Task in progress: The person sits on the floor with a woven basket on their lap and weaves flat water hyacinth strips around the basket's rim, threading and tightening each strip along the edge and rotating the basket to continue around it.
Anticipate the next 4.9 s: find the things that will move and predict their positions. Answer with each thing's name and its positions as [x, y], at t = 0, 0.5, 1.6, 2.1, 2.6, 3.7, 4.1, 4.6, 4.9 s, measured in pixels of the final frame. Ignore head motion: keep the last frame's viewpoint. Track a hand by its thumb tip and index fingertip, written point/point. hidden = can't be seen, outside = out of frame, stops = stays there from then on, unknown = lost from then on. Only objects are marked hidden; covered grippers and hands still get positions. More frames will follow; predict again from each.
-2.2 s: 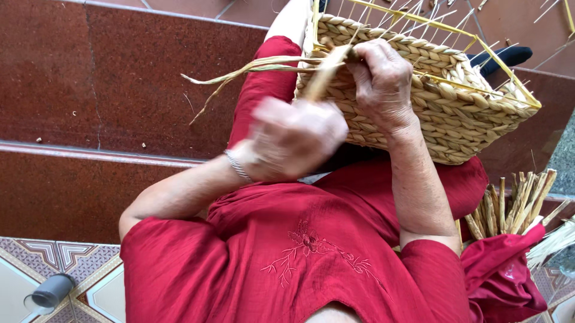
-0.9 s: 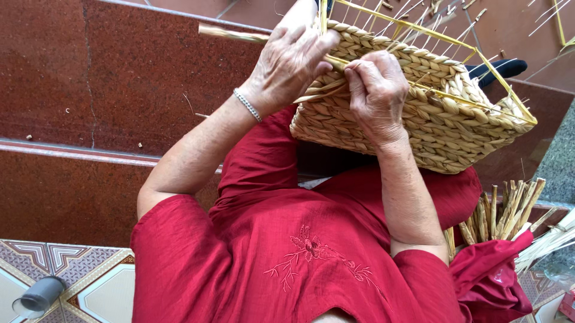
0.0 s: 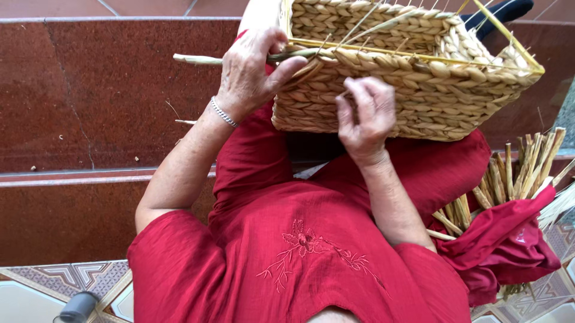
woven rectangular basket: [402, 67] [404, 68] [393, 71] [392, 67] [393, 64] [379, 62] [384, 60] stops
long bunch of water hyacinth strips: [287, 83] [265, 93] [249, 98] [248, 100] [255, 96] [208, 127] [190, 78] [300, 102] [304, 114]
short greenish water hyacinth strip: [252, 59] [286, 55] [277, 51] [260, 55] [230, 61] [190, 42] [194, 49] [201, 54] [207, 80]
left hand: [300, 58]/[281, 40] [295, 47]/[280, 45] [282, 56]/[283, 47] [281, 56]/[285, 35] [278, 59]/[274, 53] [237, 125]/[228, 102] [173, 68]/[173, 63] [305, 90]/[304, 71] [308, 103]/[301, 77]
right hand: [334, 92]/[346, 78] [326, 67]/[337, 57] [343, 67]/[347, 49] [329, 53]/[331, 46] [308, 41]/[312, 37] [313, 72]/[289, 48] [294, 64]/[289, 55] [310, 85]/[307, 76] [306, 87]/[308, 82]

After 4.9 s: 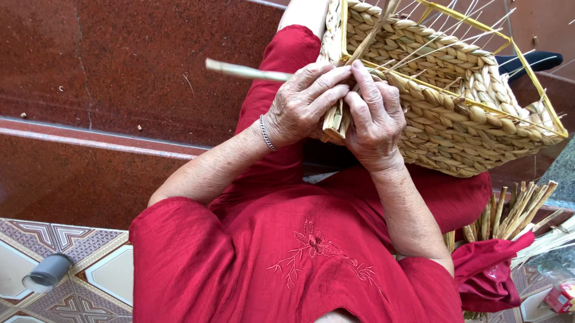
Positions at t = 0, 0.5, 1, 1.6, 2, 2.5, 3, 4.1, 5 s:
woven rectangular basket: [433, 90] [432, 86] [432, 87] [433, 79] [431, 82] [429, 82] [432, 94] [426, 80] [422, 79]
long bunch of water hyacinth strips: [337, 121] [333, 119] [335, 110] [368, 91] [379, 78] [339, 52] [303, 30] [252, 25] [229, 37]
short greenish water hyacinth strip: [270, 74] [290, 75] [304, 80] [311, 91] [301, 86] [274, 73] [274, 73] [274, 73] [248, 48]
left hand: [343, 111]/[344, 84] [338, 58]/[344, 50] [355, 49]/[369, 53] [348, 36]/[360, 39] [332, 23]/[333, 27] unknown
right hand: [345, 95]/[349, 91] [337, 98]/[351, 97] [325, 98]/[352, 94] [346, 78]/[358, 67] [362, 85]/[380, 74] [347, 70]/[379, 51] [439, 137]/[448, 140] [385, 106]/[390, 100] [346, 47]/[344, 32]

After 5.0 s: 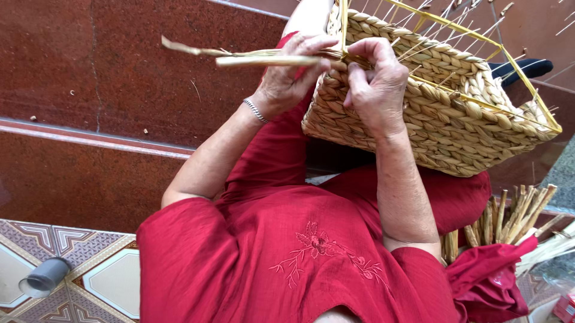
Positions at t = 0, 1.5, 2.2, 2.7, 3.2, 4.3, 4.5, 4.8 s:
woven rectangular basket: [427, 92] [414, 121] [398, 120] [408, 121] [400, 119] [401, 123] [395, 118] [396, 121]
long bunch of water hyacinth strips: [247, 53] [401, 176] [386, 174] [440, 174] [375, 177] [344, 162] [323, 140] [307, 92]
short greenish water hyacinth strip: [274, 61] [496, 141] [465, 162] [482, 178] [458, 160] [432, 150] [420, 144] [419, 146]
left hand: [329, 64]/[335, 39] [314, 145]/[312, 96] [361, 146]/[388, 132] [432, 177]/[468, 177] [421, 135]/[426, 132] [359, 175]/[391, 155] [337, 149]/[371, 124] [312, 84]/[309, 77]
right hand: [355, 63]/[353, 49] [520, 160]/[538, 165] [469, 147]/[477, 148] [474, 149]/[482, 150] [468, 148]/[469, 154] [432, 169]/[459, 153] [434, 159]/[450, 151] [435, 163]/[449, 158]

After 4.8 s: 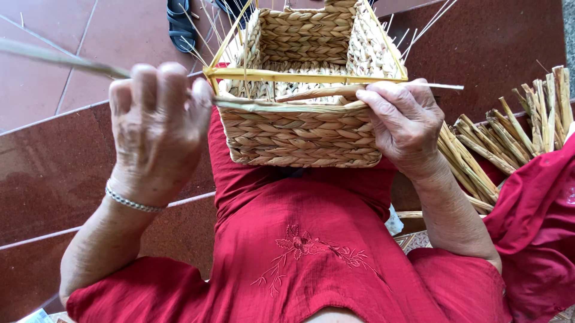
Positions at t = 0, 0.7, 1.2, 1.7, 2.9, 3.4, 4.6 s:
woven rectangular basket: [304, 86] [304, 79] [303, 73] [302, 86] [314, 94] [307, 98] [306, 92]
long bunch of water hyacinth strips: [198, 94] [341, 151] [349, 144] [361, 156] hidden [304, 84] [288, 90]
short greenish water hyacinth strip: [319, 92] [332, 91] [327, 95] [320, 109] [325, 115] [325, 115] [333, 139]
left hand: [199, 88]/[189, 83] [344, 131]/[363, 95] [329, 63]/[347, 54] [355, 96]/[375, 92] unknown
right hand: [365, 103]/[363, 91] [375, 118]/[369, 109] [351, 112]/[369, 108] [348, 134]/[367, 121] [411, 109]/[436, 75] [374, 114]/[385, 91] [343, 143]/[344, 134]

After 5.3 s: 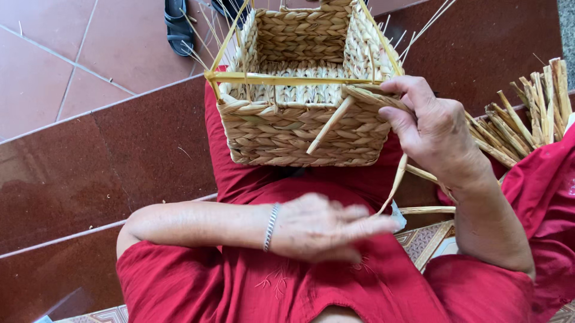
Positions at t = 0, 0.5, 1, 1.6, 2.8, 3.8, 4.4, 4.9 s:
woven rectangular basket: [304, 84] [303, 85] [302, 89] [302, 90] [303, 95] [302, 99] [298, 99] [296, 97]
long bunch of water hyacinth strips: [409, 135] [409, 141] [420, 146] [409, 125] [344, 161] [344, 166] [338, 164] [338, 163]
short greenish water hyacinth strip: [330, 125] [321, 101] [317, 103] [323, 97] [350, 103] [355, 105] [351, 110] [351, 113]
left hand: [354, 257]/[383, 222] [328, 106]/[321, 99] [303, 112]/[306, 107] [324, 92]/[331, 78] [350, 100]/[347, 99] [355, 107]/[361, 109] [356, 100]/[353, 114] [343, 105]/[349, 113]
right hand: [381, 111]/[384, 92] [387, 106]/[407, 109] [399, 109]/[416, 117] [404, 127]/[412, 112] [346, 131]/[356, 111] [343, 137]/[355, 122] [340, 134]/[359, 120] [346, 130]/[355, 121]

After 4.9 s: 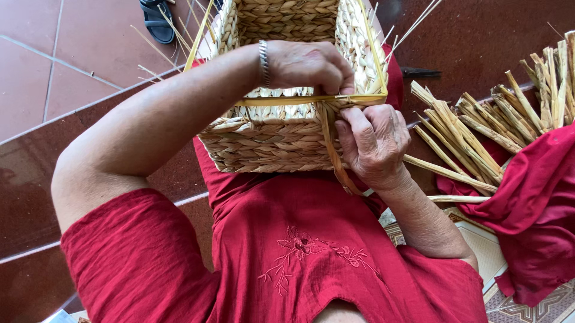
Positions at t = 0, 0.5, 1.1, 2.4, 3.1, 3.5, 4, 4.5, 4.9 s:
woven rectangular basket: [287, 86] [292, 81] [295, 75] [292, 81] [290, 79] [291, 80] [290, 82] [286, 88] [282, 93]
long bunch of water hyacinth strips: [332, 154] [339, 150] [346, 148] [331, 150] [341, 129] [393, 113] [402, 94] [372, 111] [364, 120]
short greenish water hyacinth strip: [346, 100] [349, 98] [356, 89] [351, 110] [359, 112] [358, 112] [359, 118] [352, 126] [350, 129]
left hand: [337, 92]/[344, 99] [350, 87]/[382, 61] [350, 79]/[384, 43] [342, 92]/[330, 91] [339, 95]/[355, 79] [332, 119]/[369, 87] [356, 120]/[358, 98] [342, 123]/[340, 116] [339, 122]/[339, 112]
right hand: [340, 120]/[349, 111] [349, 104]/[367, 99] [356, 87]/[362, 91] [353, 112]/[361, 129] [321, 140]/[349, 131] [383, 127]/[395, 117] [383, 100]/[400, 88] [366, 118]/[381, 104] [359, 126]/[372, 122]

